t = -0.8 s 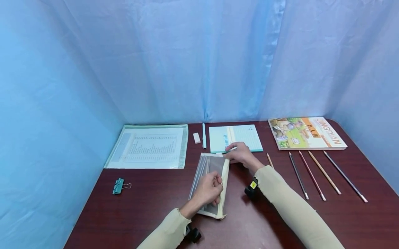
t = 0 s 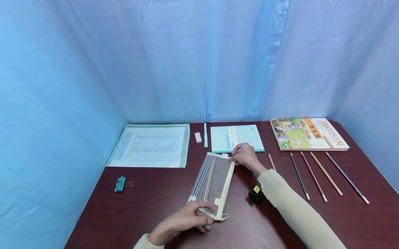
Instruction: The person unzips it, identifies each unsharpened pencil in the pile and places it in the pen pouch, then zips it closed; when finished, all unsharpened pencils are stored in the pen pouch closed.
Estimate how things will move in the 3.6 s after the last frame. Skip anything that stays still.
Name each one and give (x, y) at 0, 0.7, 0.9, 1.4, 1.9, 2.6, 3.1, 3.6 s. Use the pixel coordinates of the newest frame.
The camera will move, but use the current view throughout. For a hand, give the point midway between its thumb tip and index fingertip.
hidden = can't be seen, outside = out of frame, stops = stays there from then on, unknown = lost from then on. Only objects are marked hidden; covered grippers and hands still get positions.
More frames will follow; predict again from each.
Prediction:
clear mesh pen pouch with cream zipper: (212, 185) (212, 190) (217, 184) (222, 170) stops
left hand: (216, 215) (192, 204) (193, 194) (199, 177) stops
right hand: (234, 157) (246, 178) (251, 180) (255, 172) (237, 173) (197, 198) (216, 185) (250, 179)

